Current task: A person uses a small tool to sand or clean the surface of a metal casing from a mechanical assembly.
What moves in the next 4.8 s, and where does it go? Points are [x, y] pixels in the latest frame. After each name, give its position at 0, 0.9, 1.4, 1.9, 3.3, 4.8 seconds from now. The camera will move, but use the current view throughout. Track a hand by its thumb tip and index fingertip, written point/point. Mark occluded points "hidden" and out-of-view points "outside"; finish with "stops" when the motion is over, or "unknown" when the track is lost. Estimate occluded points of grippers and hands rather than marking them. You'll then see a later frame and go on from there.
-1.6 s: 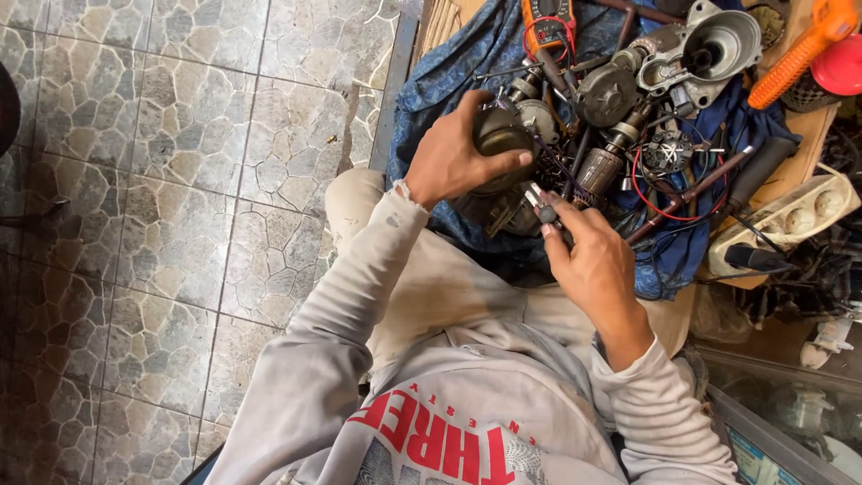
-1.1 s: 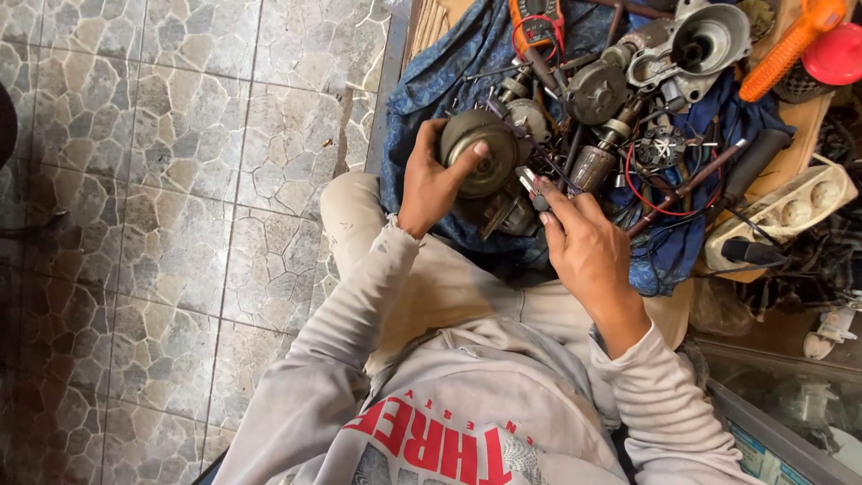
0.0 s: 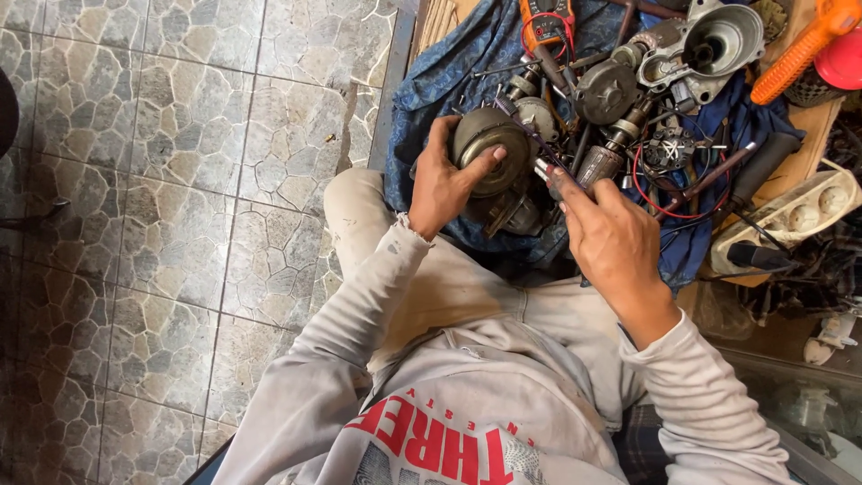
small metal pliers: [554, 183] [551, 188] [549, 192] [522, 216] [541, 202] [528, 214]
left hand: [504, 151]/[466, 120] [506, 149]/[468, 117] [506, 149]/[468, 117] [504, 147]/[469, 116] [518, 145]/[489, 114] [509, 143]/[479, 111]
right hand: [566, 204]/[552, 176] [563, 205]/[551, 184] [562, 213]/[550, 186] [529, 241]/[522, 210] [546, 223]/[542, 193] [535, 235]/[531, 205]

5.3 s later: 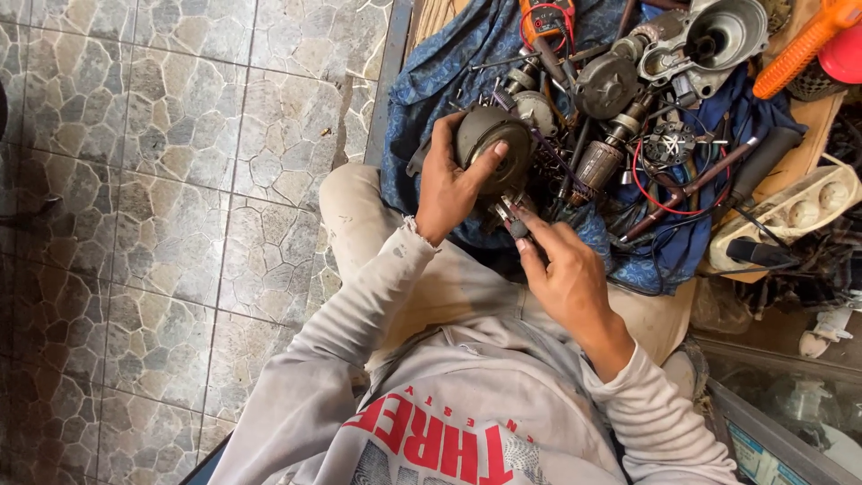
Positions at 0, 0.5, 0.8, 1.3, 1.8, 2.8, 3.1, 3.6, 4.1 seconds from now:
small metal pliers: [513, 224] [541, 212] [534, 213] [537, 213] [553, 172] [518, 217] [542, 201] [535, 209] [534, 210]
right hand: [521, 246]/[516, 216] [545, 233]/[546, 204] [538, 233]/[539, 204] [542, 234]/[541, 205] [556, 196]/[557, 165] [529, 238]/[520, 207] [553, 222]/[546, 192] [542, 230]/[536, 199] [544, 232]/[537, 200]

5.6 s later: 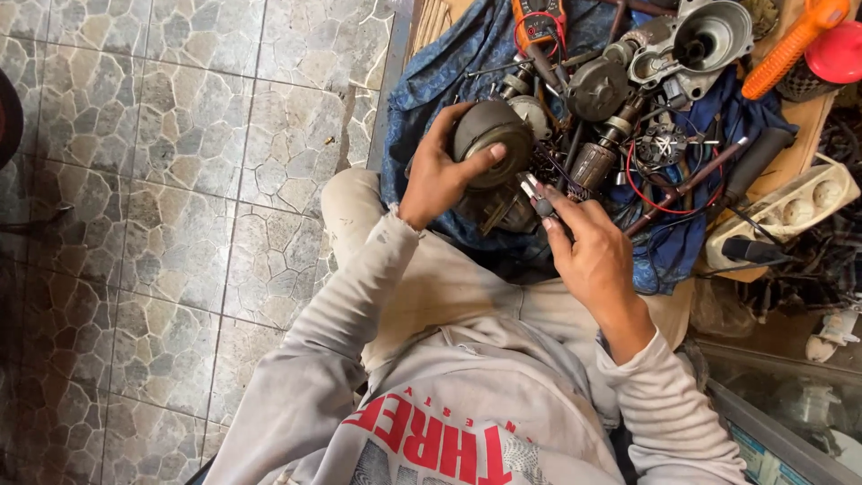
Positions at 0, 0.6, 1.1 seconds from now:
left hand: [510, 151]/[481, 104] [491, 143]/[464, 105] [487, 151]/[462, 112]

